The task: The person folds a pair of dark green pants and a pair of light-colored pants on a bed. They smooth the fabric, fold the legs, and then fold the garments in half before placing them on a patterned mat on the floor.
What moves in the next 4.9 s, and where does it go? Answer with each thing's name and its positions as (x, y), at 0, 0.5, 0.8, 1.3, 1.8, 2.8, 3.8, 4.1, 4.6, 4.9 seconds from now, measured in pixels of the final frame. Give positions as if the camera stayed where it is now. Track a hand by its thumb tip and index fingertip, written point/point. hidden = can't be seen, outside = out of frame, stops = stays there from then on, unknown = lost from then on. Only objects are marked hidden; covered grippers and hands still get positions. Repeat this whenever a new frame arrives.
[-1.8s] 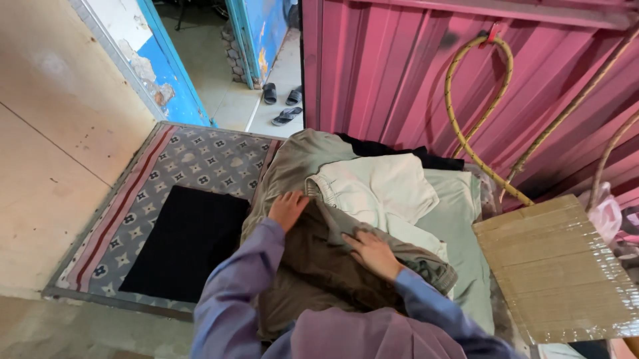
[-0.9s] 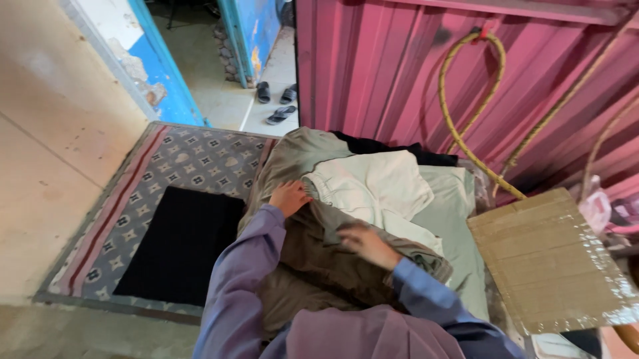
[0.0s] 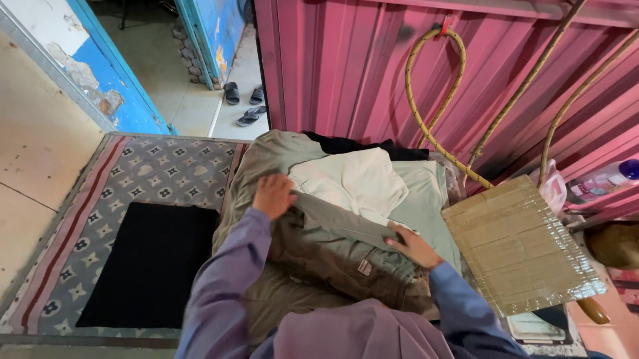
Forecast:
dark olive green pants: (339, 249) (342, 245) (339, 248) (331, 239) (335, 241) (352, 252) (358, 249) (361, 253) (353, 250) (356, 254)
left hand: (294, 198)/(291, 184) (306, 217)/(311, 215) (285, 207)/(294, 200) (276, 192)/(269, 186) (284, 190)/(276, 178) (335, 213)/(338, 205) (342, 252)/(344, 225) (346, 253)/(348, 228) (327, 237)/(325, 221) (322, 234)/(328, 214)
right hand: (386, 242)/(388, 226) (392, 250)/(396, 229) (397, 255)/(390, 233) (336, 238)/(330, 215) (313, 246)/(312, 219) (374, 231)/(376, 217) (360, 218)/(366, 208) (363, 218)/(368, 203) (359, 206)/(359, 198) (359, 217)/(358, 212)

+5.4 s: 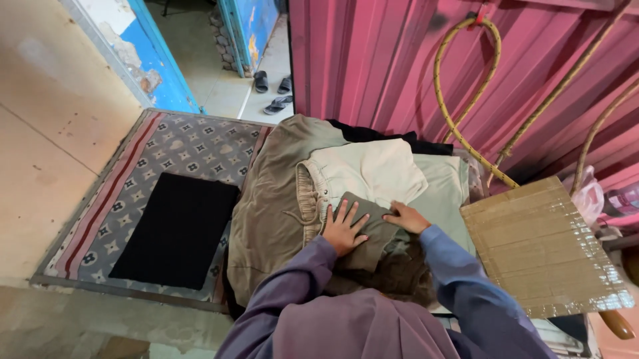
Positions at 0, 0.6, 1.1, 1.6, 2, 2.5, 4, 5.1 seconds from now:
dark olive green pants: (379, 244) (343, 182) (272, 210) (265, 205) (179, 217) (175, 220) (171, 217) (161, 208)
left hand: (367, 237)/(369, 214) (281, 188)/(317, 184) (233, 242)/(247, 236) (241, 226)/(234, 211) (177, 246)/(165, 243) (149, 250)/(144, 249) (146, 258)/(154, 263) (165, 239)/(144, 253)
right hand: (384, 218)/(390, 205) (346, 200)/(338, 183) (302, 248)/(295, 237) (297, 203)/(286, 205) (218, 195)/(214, 197) (210, 179)/(212, 175) (182, 168)/(198, 170) (191, 219)/(165, 220)

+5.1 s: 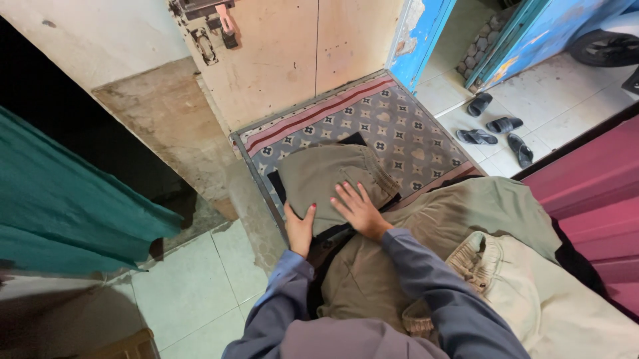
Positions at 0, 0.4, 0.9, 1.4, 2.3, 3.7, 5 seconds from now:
dark olive green pants: (332, 182) (330, 183) (330, 195) (323, 197) (321, 192) (329, 192) (322, 204)
left hand: (312, 206)/(289, 199) (302, 208)/(282, 200) (286, 171)/(276, 174) (263, 183)/(265, 190) (271, 194)/(260, 198) (301, 218)/(287, 212) (275, 178)/(270, 179)
right hand: (345, 213)/(329, 198) (345, 217)/(334, 197) (365, 163)/(376, 171) (361, 160)/(372, 168) (370, 169)/(376, 170) (387, 183)/(386, 179) (350, 165)/(357, 153)

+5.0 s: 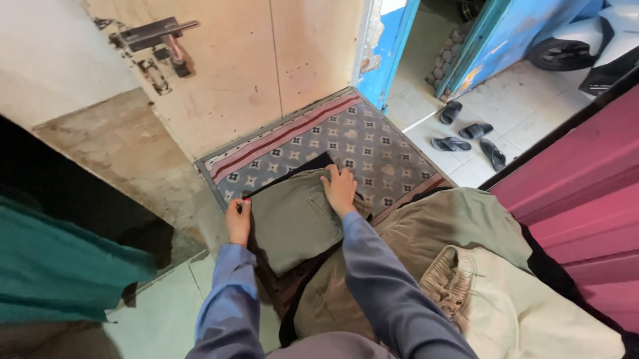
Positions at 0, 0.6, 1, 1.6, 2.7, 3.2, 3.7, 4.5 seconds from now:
left hand: (248, 198)/(244, 199) (243, 198)/(242, 204) (252, 200)/(247, 201) (261, 206)/(250, 209) (252, 209)/(250, 215) (273, 236)/(267, 241) (285, 250)/(271, 239) (325, 261)/(330, 236)
right hand: (321, 178)/(327, 166) (330, 167)/(333, 168) (325, 173)/(323, 173) (320, 176)/(327, 172) (336, 176)/(347, 181) (337, 177)/(348, 182) (337, 172)/(348, 176) (365, 200)/(361, 195)

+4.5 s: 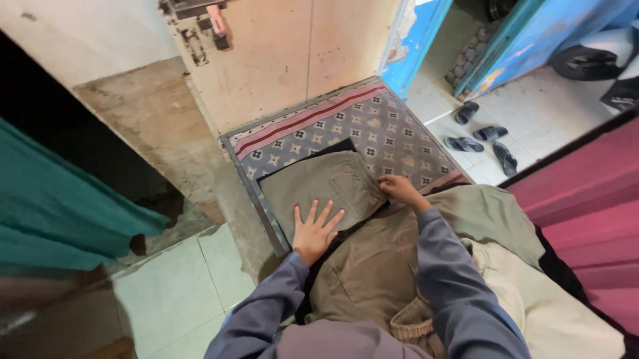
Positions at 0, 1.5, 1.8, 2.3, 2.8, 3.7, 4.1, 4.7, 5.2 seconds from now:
dark olive green pants: (321, 192) (321, 194) (315, 194) (313, 203) (310, 203) (307, 201) (308, 198) (312, 197) (303, 203)
left hand: (337, 234)/(344, 211) (285, 225)/(266, 217) (291, 227)/(276, 222) (294, 227)/(275, 214) (298, 227)/(274, 210) (300, 229)/(277, 209) (333, 240)/(341, 214) (308, 247)/(315, 224) (286, 209)/(262, 193)
right hand: (379, 183)/(376, 178) (365, 186)/(371, 172) (364, 186)/(370, 172) (352, 225)/(343, 200) (350, 224)/(331, 207) (349, 212)/(326, 202) (367, 208)/(355, 189) (377, 192)/(376, 184) (341, 170)/(345, 155)

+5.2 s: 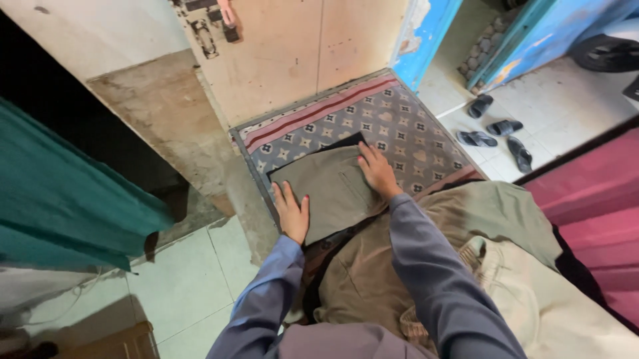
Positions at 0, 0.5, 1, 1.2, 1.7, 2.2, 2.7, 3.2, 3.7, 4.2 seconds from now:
dark olive green pants: (327, 189) (332, 185) (340, 172) (346, 169) (340, 180) (330, 197) (340, 191) (356, 200) stops
cream pants: (544, 299) (544, 299) (544, 299) (544, 299) (544, 299) (544, 299) (544, 299) (524, 333) (527, 340) (531, 340)
left hand: (305, 198)/(282, 182) (328, 186)/(315, 163) (363, 188)/(370, 168) (362, 189)/(368, 169) (326, 183)/(325, 166) (290, 189)/(283, 196) (328, 201)/(319, 178) (429, 258)/(439, 257) (472, 333)/(494, 330) (445, 325)/(467, 317)
right hand: (361, 159)/(365, 143) (380, 175)/(390, 162) (399, 178)/(395, 176) (385, 183)/(394, 174) (386, 184)/(390, 178) (378, 181)/(382, 168) (393, 235)/(404, 214) (419, 316)/(424, 303) outside outside

